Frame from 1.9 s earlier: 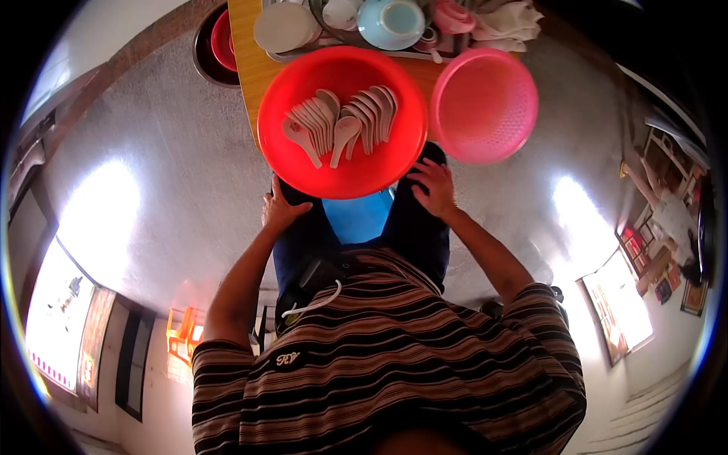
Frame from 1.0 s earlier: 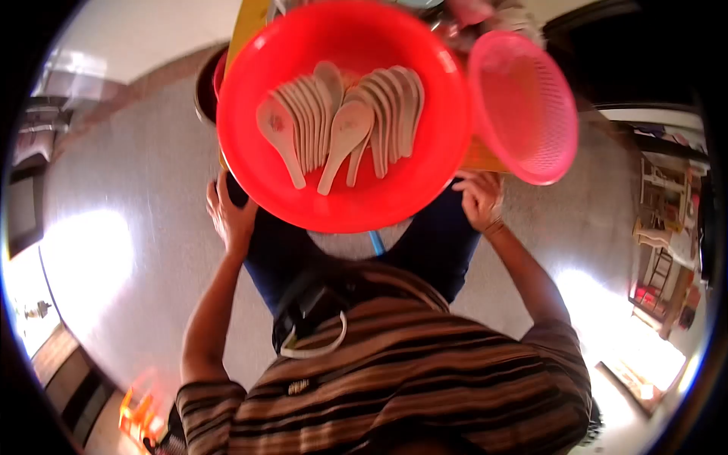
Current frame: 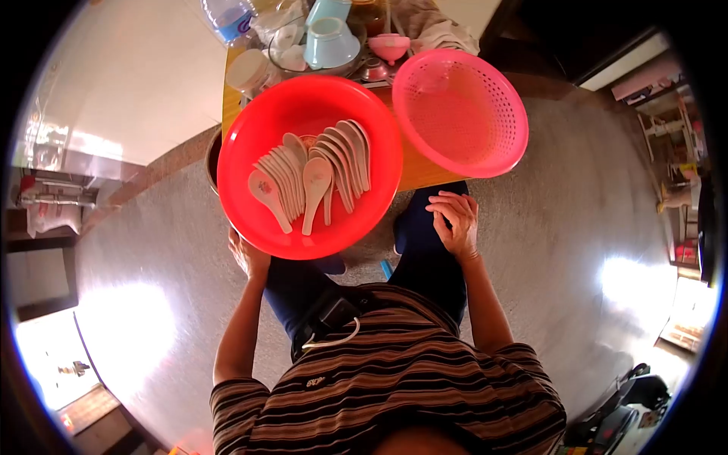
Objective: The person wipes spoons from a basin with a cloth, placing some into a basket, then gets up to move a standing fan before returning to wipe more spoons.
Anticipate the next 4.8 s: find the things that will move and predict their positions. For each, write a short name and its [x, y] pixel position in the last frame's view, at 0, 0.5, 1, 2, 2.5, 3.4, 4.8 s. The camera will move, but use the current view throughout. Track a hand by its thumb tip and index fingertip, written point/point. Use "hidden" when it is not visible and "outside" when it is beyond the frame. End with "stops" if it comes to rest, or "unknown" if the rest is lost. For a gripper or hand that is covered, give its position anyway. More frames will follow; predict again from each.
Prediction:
white cloth: [448, 40] [448, 40] [438, 36] [441, 136] [405, 168] [400, 230] [417, 228]
white ceramic soup spoon: [268, 196] [268, 196] [268, 196] [268, 196] [268, 196] [268, 196] [283, 140]
left hand: [258, 233]/[238, 220] [275, 233]/[251, 219] [258, 244]/[236, 230] [236, 234]/[228, 224] [295, 214]/[277, 181] [358, 244]/[359, 228] [286, 156]/[270, 146]
right hand: [435, 210]/[432, 207] [464, 171]/[458, 161] [445, 34]/[448, 27] [475, 104]/[451, 102] [438, 134]/[416, 130] [418, 203]/[413, 182] [429, 217]/[425, 206]

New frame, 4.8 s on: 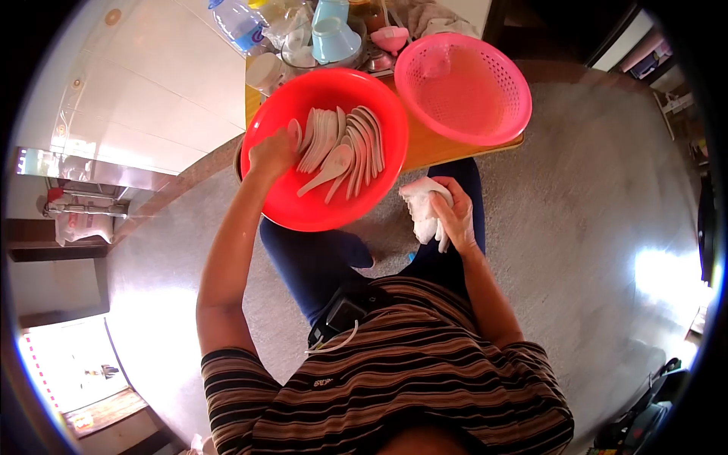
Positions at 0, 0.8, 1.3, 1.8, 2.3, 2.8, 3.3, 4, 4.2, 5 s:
white cloth: [423, 207] [378, 82] [319, 45] [310, 56] [317, 65] [339, 71] [298, 78] [297, 97] [300, 83] [313, 66]
white ceramic soup spoon: [293, 134] [305, 80] [299, 76] [299, 111] [304, 115] [304, 107] [291, 96] [289, 93] [291, 88] [290, 84]
left hand: [296, 148]/[282, 141] [292, 94]/[298, 108] [286, 92]/[294, 96] [286, 120]/[286, 126] [288, 120]/[285, 124] [287, 117]/[287, 120] [290, 114]/[297, 120] [294, 110]/[302, 113] [287, 101]/[296, 111] [291, 99]/[295, 93]
right hand: [433, 194]/[430, 184] [371, 54]/[378, 37] [312, 43]/[310, 32] [306, 56]/[296, 47] [307, 43]/[305, 34] [320, 66]/[323, 57] [291, 81]/[292, 69] [293, 105]/[292, 91] [299, 89]/[297, 74] [304, 69]/[304, 59]

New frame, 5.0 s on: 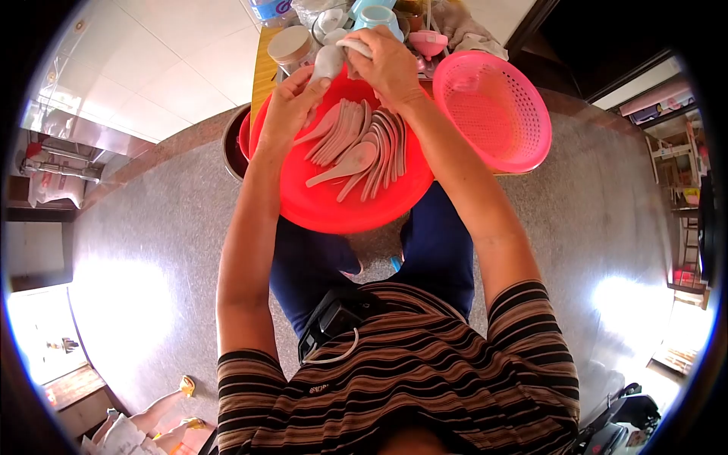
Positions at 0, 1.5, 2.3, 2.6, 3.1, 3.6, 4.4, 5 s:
white cloth: [356, 50] [348, 56] [350, 52] [345, 55] [347, 55] [353, 51] [343, 58] [337, 64]
white ceramic soup spoon: [326, 64] [324, 69] [323, 71] [326, 73] [320, 70] [335, 74] [315, 74] [322, 85]
left hand: [327, 80]/[330, 75] [322, 92]/[333, 81] [313, 88]/[329, 77] [317, 94]/[331, 82] [310, 83]/[324, 78] [322, 92]/[333, 91] [299, 80]/[317, 75] [323, 89]/[327, 84]
right hand: [346, 51]/[347, 41] [341, 57]/[343, 44] [337, 61]/[342, 47] [334, 61]/[337, 45] [332, 59]/[337, 47] [339, 54]/[345, 43] [332, 64]/[335, 51] [331, 63]/[337, 49]

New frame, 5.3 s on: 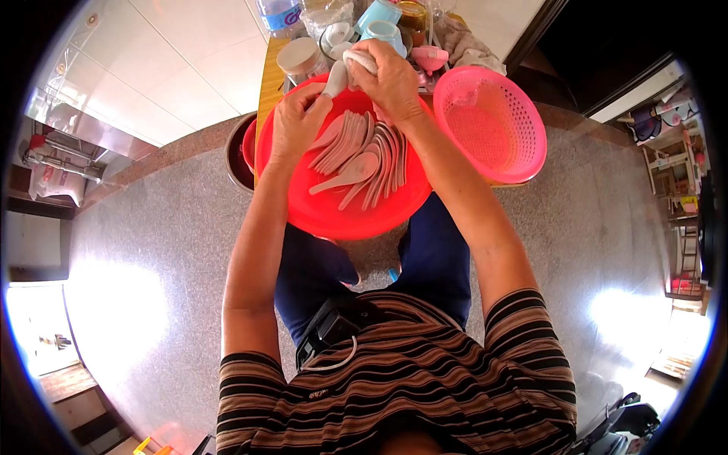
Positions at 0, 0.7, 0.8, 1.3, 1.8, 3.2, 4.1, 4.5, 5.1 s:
white cloth: [361, 63] [365, 61] [368, 59] [358, 66] [336, 84] [345, 82] [335, 94] [344, 81] [358, 69]
white ceramic soup spoon: [336, 81] [339, 95] [336, 84] [333, 79] [325, 78] [324, 120] [323, 90] [325, 81] [327, 85]
left hand: [325, 100]/[330, 95] [315, 105]/[321, 95] [311, 97]/[317, 84] [308, 93]/[311, 73] [313, 94]/[314, 73] [314, 125]/[298, 124] [319, 104]/[318, 116] [313, 92]/[311, 111] [331, 98]/[328, 94]
right hand: [348, 62]/[356, 49] [357, 59]/[365, 48] [357, 59]/[366, 48] [351, 66]/[360, 53] [332, 90]/[337, 74] [339, 88]/[342, 71] [333, 96]/[336, 82] [340, 86]/[346, 69] [347, 69]/[351, 56]

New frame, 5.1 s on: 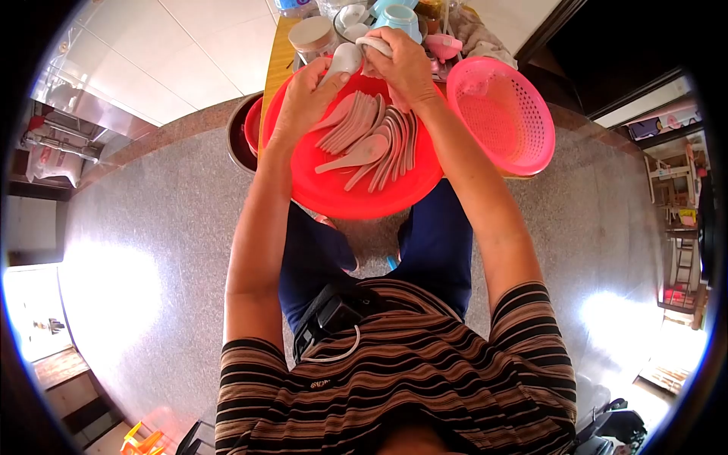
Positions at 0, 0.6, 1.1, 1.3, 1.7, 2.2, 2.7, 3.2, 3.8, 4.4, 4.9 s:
white cloth: [374, 49] [384, 77] [478, 76] [514, 104] [506, 116] [419, 63] [384, 61] [385, 57] [378, 46] [358, 55] [385, 50]
white ceramic soup spoon: [344, 61] [355, 50] [446, 49] [487, 91] [484, 110] stops
white ceramic soup spoon: [339, 111] [339, 111] [339, 111] [339, 111] [339, 111] [342, 109] [340, 104] [347, 69] [352, 57] [343, 55] [353, 52]
left hand: [345, 75]/[341, 72] [355, 79]/[351, 54] [347, 68]/[342, 62] [333, 89]/[328, 90] [326, 108]/[323, 106] [321, 129]/[319, 123] [331, 120]/[318, 117] [343, 81]/[346, 95] [347, 73]/[354, 80] [343, 73]/[344, 76] [353, 75]/[344, 74]
right hand: [363, 49]/[367, 36] [350, 41]/[361, 32] [461, 41]/[459, 33] [497, 80]/[492, 71] [486, 98]/[488, 89] [393, 37]/[404, 19] [372, 45]/[373, 33] [379, 38]/[383, 30] [369, 43]/[368, 32] [352, 57]/[355, 41] [358, 49]/[376, 34]

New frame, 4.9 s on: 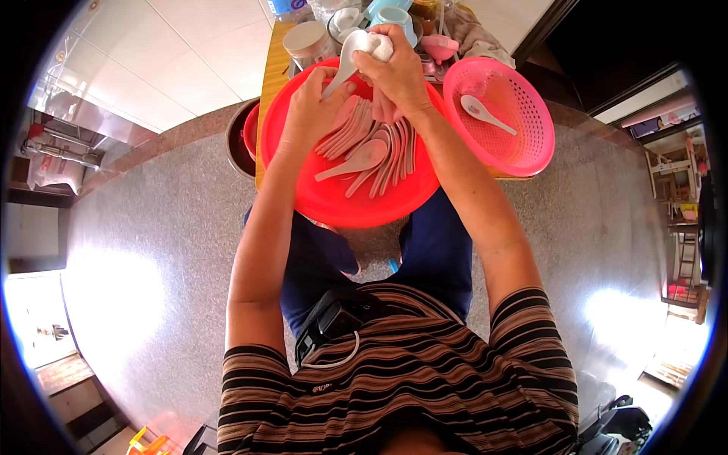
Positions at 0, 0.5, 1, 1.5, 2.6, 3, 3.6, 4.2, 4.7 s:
white cloth: [380, 55] [358, 53] [357, 60] [358, 59] [344, 75] [346, 70] [364, 54] [376, 44] [379, 42]
white ceramic soup spoon: [348, 58] [338, 70] [337, 70] [339, 70] [333, 63] [331, 65] [332, 44] [344, 63] [346, 61]
left hand: [349, 81]/[339, 80] [329, 81]/[336, 86] [325, 84]/[333, 87] [326, 85]/[335, 86] [325, 80]/[336, 80] [315, 68]/[331, 76] [306, 65]/[314, 57] [332, 76]/[335, 53] [339, 80]/[335, 54]
right hand: [352, 55]/[371, 39] [352, 58]/[363, 41] [352, 70]/[355, 54] [355, 66]/[358, 51] [342, 80]/[343, 63] [345, 77]/[346, 59] [351, 55]/[361, 42] [363, 46]/[369, 35] [368, 43]/[372, 33]

